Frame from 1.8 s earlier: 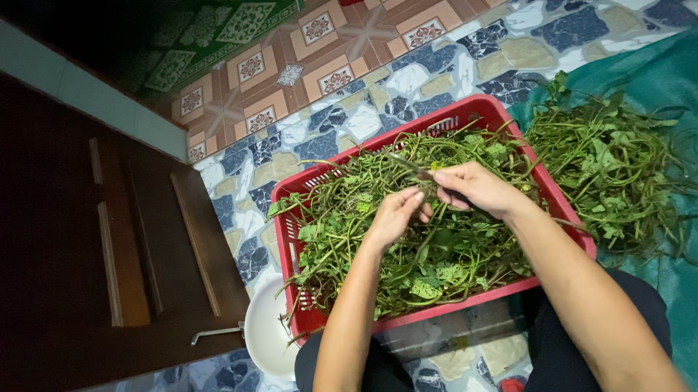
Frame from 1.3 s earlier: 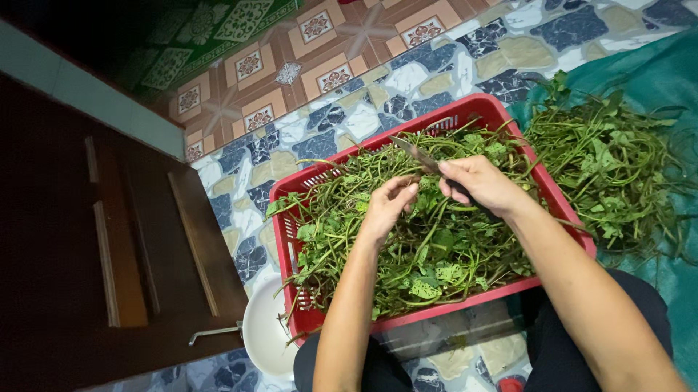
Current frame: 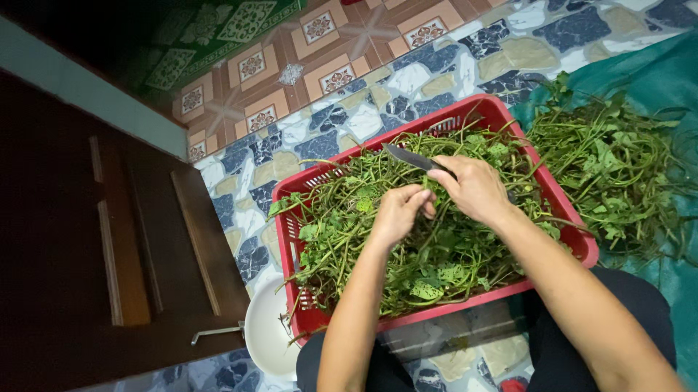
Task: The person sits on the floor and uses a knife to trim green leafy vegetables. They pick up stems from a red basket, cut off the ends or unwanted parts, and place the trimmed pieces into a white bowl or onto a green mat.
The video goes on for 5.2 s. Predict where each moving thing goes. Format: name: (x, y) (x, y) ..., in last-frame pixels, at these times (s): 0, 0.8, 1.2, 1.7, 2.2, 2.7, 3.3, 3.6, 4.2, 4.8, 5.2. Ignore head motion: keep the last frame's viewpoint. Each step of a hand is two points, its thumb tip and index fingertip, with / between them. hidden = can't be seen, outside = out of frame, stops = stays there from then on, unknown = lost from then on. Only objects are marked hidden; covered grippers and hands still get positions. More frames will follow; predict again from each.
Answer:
black-handled knife: (432, 167) (428, 176) (461, 155) (490, 138) (487, 143) (459, 147) (415, 183) (409, 184) (397, 177) (524, 101) (473, 128)
thin green stem: (426, 189) (419, 178) (464, 131) (474, 128) (471, 128) hidden hidden hidden hidden hidden hidden
thin green stem: hidden hidden hidden hidden (408, 208) (383, 177) (409, 185) (407, 190) (400, 188) hidden hidden
left hand: (426, 191)/(432, 199) (414, 197)/(411, 186) (374, 189)/(375, 187) (371, 199)/(351, 179) (406, 191)/(408, 192) (379, 179)/(379, 178) (403, 187)/(406, 183) (400, 184)/(405, 181) (399, 186)/(397, 182) (356, 192)/(345, 173) (427, 213)/(426, 197)
right hand: (432, 172)/(434, 160) (432, 176)/(418, 173) (465, 145)/(447, 150) (501, 125)/(479, 134) (497, 130)/(480, 148) (462, 139)/(452, 135) (426, 191)/(412, 181) (418, 192)/(411, 174) (412, 190)/(411, 175) (529, 116)/(598, 80) (478, 142)/(486, 118)

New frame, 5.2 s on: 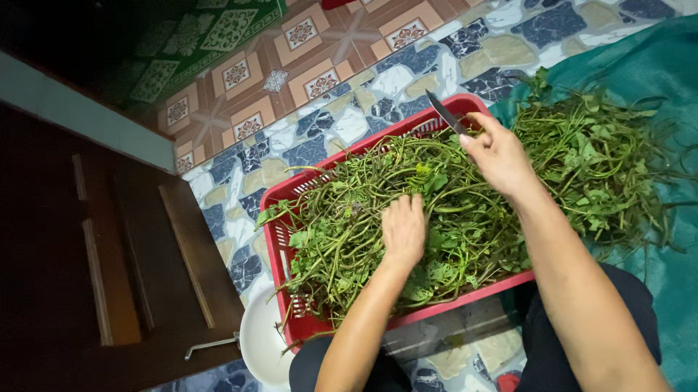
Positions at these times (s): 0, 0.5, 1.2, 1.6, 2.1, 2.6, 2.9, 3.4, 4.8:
black-handled knife: (456, 126) (452, 130) (431, 143) (434, 135) (468, 170) (494, 156) (545, 112) (457, 170) (446, 190)
thick green stem: hidden (383, 175) (407, 173) (418, 189) (394, 163) (505, 108) hidden hidden hidden
curved stem with pale leaf: hidden hidden hidden hidden hidden hidden hidden (420, 160) (401, 184)
left hand: (417, 213)/(415, 196) (381, 187)/(385, 179) (395, 191)/(405, 192) (410, 197)/(421, 207) (391, 188)/(403, 192) (403, 185)/(409, 178) (460, 224)/(457, 213) (412, 160)/(415, 157) (390, 190)/(403, 184)
right hand: (462, 140)/(468, 115) (461, 146)/(452, 131) (439, 158)/(443, 147) (439, 150)/(442, 144) (455, 145)/(450, 152) (484, 127)/(479, 146) (567, 90)/(545, 97) (460, 170)/(449, 138) (431, 176)/(419, 178)

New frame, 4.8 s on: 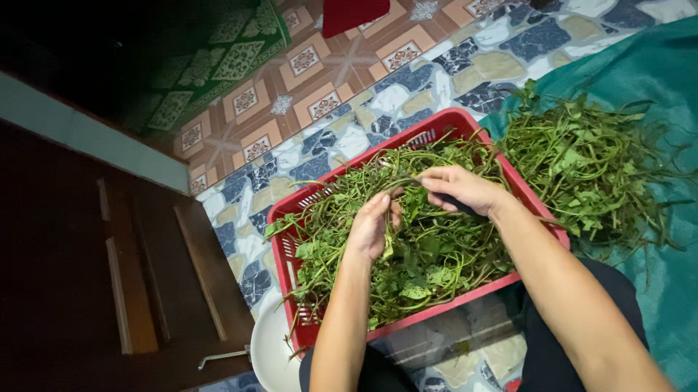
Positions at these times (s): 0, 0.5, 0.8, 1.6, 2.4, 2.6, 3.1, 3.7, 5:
black-handled knife: (438, 194) (486, 128) (427, 202) (499, 150) (480, 155) (442, 148) (435, 138) (468, 133) (513, 98)
curved stem with pale leaf: (397, 191) (404, 209) (402, 189) (504, 101) hidden hidden hidden hidden hidden
long light green stem: hidden hidden hidden hidden (402, 132) (386, 159) (414, 174) (424, 163) (418, 187)
left hand: (387, 197)/(399, 191) (403, 202)/(405, 199) (408, 194)/(409, 190) (429, 220)/(430, 214) (351, 172)/(357, 165) (362, 186)/(368, 182) (413, 202)/(421, 204) (412, 196)/(422, 200) (407, 198)/(414, 202)
right hand: (423, 182)/(414, 184) (481, 128)/(500, 111) (409, 188)/(398, 187) (497, 115)/(489, 112) (469, 129)/(462, 105) (442, 156)/(437, 119) (442, 149)/(450, 131) (466, 137)/(478, 93) (514, 103)/(549, 84)

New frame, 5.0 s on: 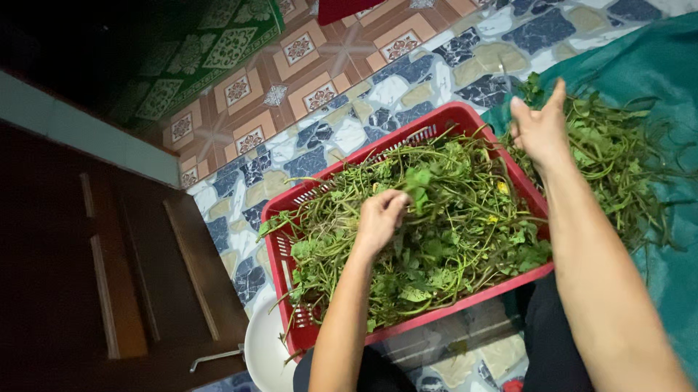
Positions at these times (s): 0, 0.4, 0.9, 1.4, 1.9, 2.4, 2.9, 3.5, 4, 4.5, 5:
black-handled knife: (511, 96) (400, 192) (484, 163) (439, 162) (433, 151) (407, 175) (381, 198) (395, 170) (398, 199) (497, 97) (446, 162)
long light green stem: (414, 187) (402, 193) (455, 123) hidden hidden hidden hidden hidden hidden hidden hidden
leafy green stem: hidden hidden hidden (413, 229) (421, 220) (394, 190) (384, 203) (404, 222) (405, 237) (493, 146) hidden
left hand: (403, 198)/(410, 202) (399, 198)/(400, 184) (356, 200)/(350, 174) (404, 191)/(413, 190) (407, 195)/(415, 195) (384, 190)/(390, 184) (378, 192)/(383, 180) (378, 197)/(382, 192) (382, 198)/(384, 194) (388, 198)/(387, 185) (331, 154)/(340, 151)
right hand: (514, 100)/(549, 81) (411, 194)/(413, 185) (466, 145)/(456, 145) (447, 172)/(440, 131) (438, 162)/(447, 145) (416, 184)/(408, 159) (390, 207)/(386, 170) (404, 183)/(397, 162) (405, 208)/(396, 169) (501, 123)/(530, 96) (439, 154)/(427, 143)

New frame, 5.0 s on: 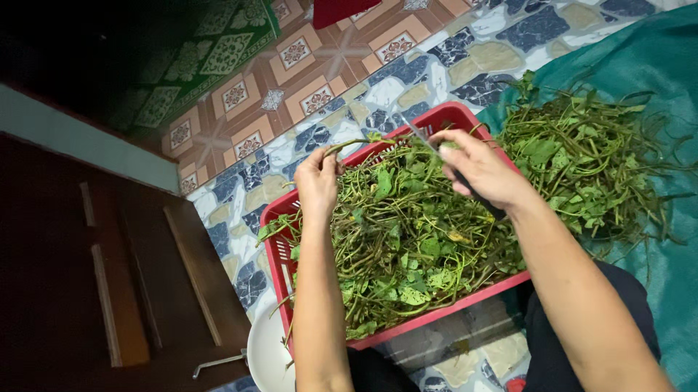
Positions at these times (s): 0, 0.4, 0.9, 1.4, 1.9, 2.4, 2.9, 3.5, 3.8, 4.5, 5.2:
black-handled knife: (447, 161) (398, 174) (480, 142) (411, 176) (425, 150) (396, 195) (476, 98) (419, 188) (431, 150) (424, 201) (435, 172)
brownish green stem: (360, 142) (358, 172) (340, 202) (340, 203) (336, 205) (355, 196) hidden hidden hidden hidden hidden
long thick green stem: hidden hidden hidden hidden hidden hidden (420, 157) (439, 150) (388, 188) (403, 191) (420, 149)
left hand: (332, 154)/(340, 151) (354, 181)/(362, 175) (330, 194)/(345, 189) (334, 194)/(347, 190) (329, 193)/(340, 188) (352, 191)/(362, 192) (375, 207)/(386, 209) (388, 208)/(394, 204) (380, 206)/(386, 201) (404, 210)/(409, 207) (358, 203)/(366, 193)
right hand: (440, 153)/(428, 142) (405, 186)/(396, 163) (484, 124)/(464, 124) (414, 186)/(416, 148) (428, 163)/(421, 136) (404, 205)/(402, 158) (481, 121)/(483, 122) (426, 192)/(417, 154) (436, 163)/(440, 157) (409, 192)/(398, 185) (433, 158)/(425, 165)

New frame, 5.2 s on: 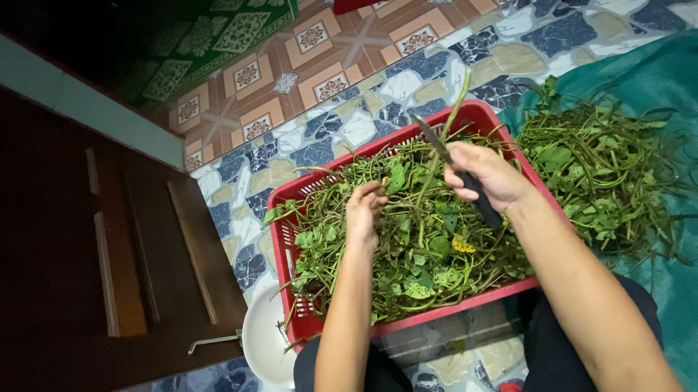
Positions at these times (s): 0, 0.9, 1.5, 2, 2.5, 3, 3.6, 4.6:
black-handled knife: (455, 166) (423, 188) (484, 167) (529, 104) (520, 149) (457, 175) (455, 159) (412, 182)
long thick green stem: (442, 142) (412, 191) (463, 132) hidden hidden hidden hidden hidden
branching leafy vine: hidden hidden hidden hidden (401, 149) (430, 187) (423, 191) (415, 207)
left hand: (369, 193)/(378, 183) (403, 194)/(409, 195) (449, 163)/(444, 152) (444, 170)/(439, 167) (381, 113)/(378, 108) (407, 206)/(372, 167) (403, 194)/(400, 189) (401, 185)/(407, 181)
right hand: (455, 151)/(444, 158) (429, 192)/(431, 173) (465, 137)/(465, 149) (524, 105)/(563, 72) (508, 114)/(504, 84) (445, 157)/(428, 145) (460, 149)/(436, 142) (416, 190)/(409, 167)

